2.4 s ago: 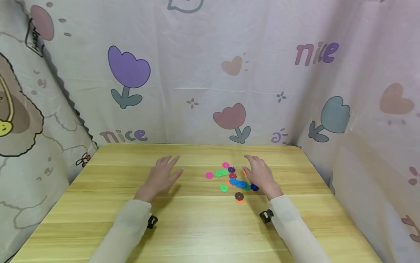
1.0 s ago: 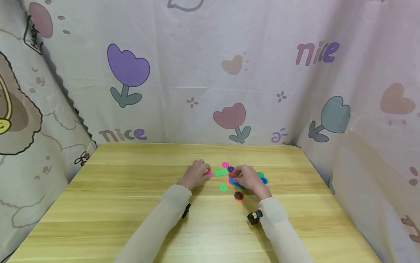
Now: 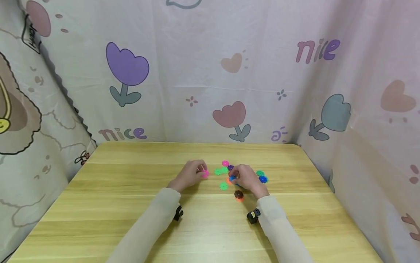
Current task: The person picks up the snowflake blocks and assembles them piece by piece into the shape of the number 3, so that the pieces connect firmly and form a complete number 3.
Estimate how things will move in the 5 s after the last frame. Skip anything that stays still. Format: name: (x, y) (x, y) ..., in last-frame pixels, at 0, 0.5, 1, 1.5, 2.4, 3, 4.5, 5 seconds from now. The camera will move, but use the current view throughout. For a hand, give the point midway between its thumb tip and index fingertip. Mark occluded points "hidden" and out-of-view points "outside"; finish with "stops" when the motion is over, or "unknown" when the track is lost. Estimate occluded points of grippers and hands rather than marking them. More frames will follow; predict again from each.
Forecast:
pink snowflake block: (205, 174) (200, 179) (198, 182) (199, 184) (204, 186) (207, 189) (203, 194) (204, 195)
light blue snowflake block: (232, 179) (233, 179) (229, 177) (222, 179) (214, 183) (213, 185) (209, 186) (210, 188)
left hand: (201, 174) (196, 179) (194, 184) (194, 186) (200, 187) (203, 188) (203, 191) (203, 192)
right hand: (226, 181) (227, 181) (224, 178) (218, 180) (209, 185) (207, 187) (208, 187) (216, 189)

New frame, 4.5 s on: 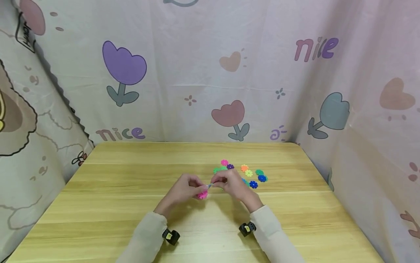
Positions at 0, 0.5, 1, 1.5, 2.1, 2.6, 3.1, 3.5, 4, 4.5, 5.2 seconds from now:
light green snowflake block: hidden (222, 185) (224, 191) (223, 189) (219, 186) (216, 188) (213, 188) (215, 184) (215, 186) (213, 186) (209, 186)
right hand: (208, 187) (215, 189) (215, 193) (215, 188) (211, 185) (209, 186) (207, 185) (210, 182) (210, 184) (211, 184) (231, 194)

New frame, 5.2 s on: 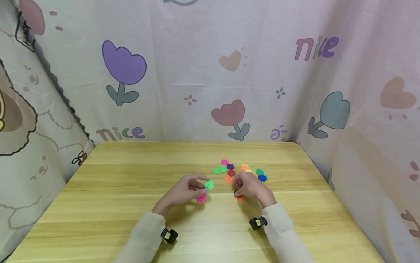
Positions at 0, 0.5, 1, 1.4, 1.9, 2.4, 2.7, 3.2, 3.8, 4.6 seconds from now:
pink snowflake block: (201, 199) (202, 200) (202, 200) (202, 200) (202, 200) (203, 201) (202, 201) (202, 200) (202, 210) (200, 203)
light blue snowflake block: (205, 191) (206, 193) (206, 192) (206, 193) (206, 193) hidden hidden hidden (202, 201) (199, 196)
light green snowflake block: (209, 186) (209, 187) (209, 187) (209, 187) (209, 187) (209, 188) (209, 188) (209, 186) (205, 196) (200, 189)
brown snowflake block: (238, 193) (238, 192) (236, 190) (227, 187) (220, 185) (217, 185) (216, 186) (215, 183) (209, 188) (202, 181)
right hand: (231, 194) (232, 196) (231, 192) (223, 187) (216, 186) (213, 188) (212, 189) (211, 188) (215, 186) (231, 199)

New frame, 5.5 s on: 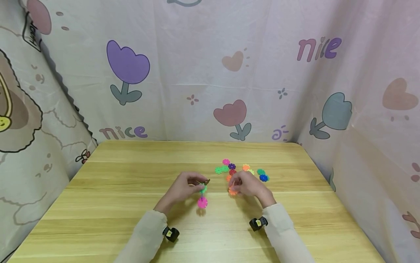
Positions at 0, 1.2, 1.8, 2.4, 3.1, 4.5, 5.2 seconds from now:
brown snowflake block: (206, 183) (211, 188) (212, 190) (210, 189) (208, 187) hidden hidden
orange snowflake block: (233, 191) (222, 185) (220, 185) (217, 185) (215, 185) (205, 177) (206, 176)
left hand: (201, 187) (206, 192) (207, 194) (205, 192) (203, 191) (200, 179) (201, 178)
right hand: (227, 190) (216, 184) (214, 185) (212, 185) (210, 185) (224, 175) (225, 181)

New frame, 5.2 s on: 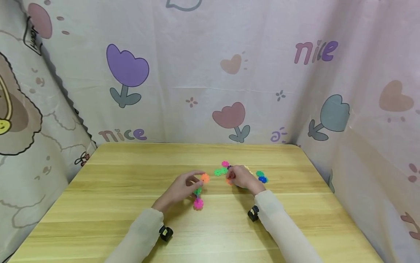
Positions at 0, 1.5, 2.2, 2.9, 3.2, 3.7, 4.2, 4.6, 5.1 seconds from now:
orange snowflake block: (205, 178) (203, 178) (203, 177) (204, 178) (199, 179) (194, 179) stops
orange snowflake block: (230, 180) (215, 175) (211, 174) (210, 176) (201, 175) stops
right hand: (224, 183) (209, 178) (206, 177) (205, 179) (215, 174) (227, 174) (226, 176) (226, 176) (224, 172)

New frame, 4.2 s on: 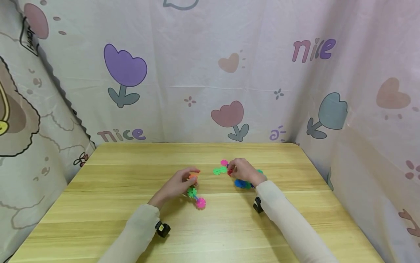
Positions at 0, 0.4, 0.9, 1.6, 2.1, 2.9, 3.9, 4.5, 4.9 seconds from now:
orange snowflake block: (195, 174) (197, 175) (197, 175) (199, 177) (201, 177) (202, 176) (204, 177) (203, 177) (201, 179)
red snowflake block: (230, 172) (230, 171) (229, 170) (214, 171) (208, 174) (210, 172) (211, 175) (208, 173) (206, 174)
left hand: (194, 177) (195, 178) (195, 179) (197, 179) (198, 181) (199, 181) (200, 184) (199, 180) (201, 178)
right hand: (225, 175) (225, 175) (223, 171) (208, 171) (203, 172) stops

